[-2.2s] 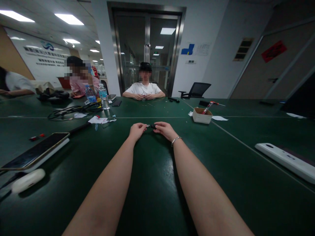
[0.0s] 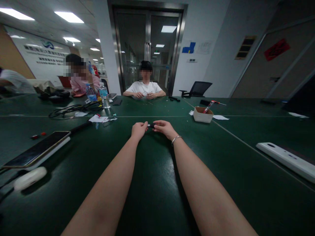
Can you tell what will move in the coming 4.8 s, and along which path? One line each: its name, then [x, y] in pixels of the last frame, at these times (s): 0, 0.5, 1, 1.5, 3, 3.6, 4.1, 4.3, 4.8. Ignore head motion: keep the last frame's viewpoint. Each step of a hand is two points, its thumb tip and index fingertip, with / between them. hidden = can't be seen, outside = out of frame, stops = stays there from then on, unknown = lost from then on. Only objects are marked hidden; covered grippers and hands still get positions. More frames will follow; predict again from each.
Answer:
left hand: [147, 122]/[147, 130] [146, 122]/[146, 130] [146, 122]/[145, 129] [150, 124]/[149, 126] [149, 124]/[150, 125] [148, 125]/[150, 125] [150, 128]/[149, 124] stops

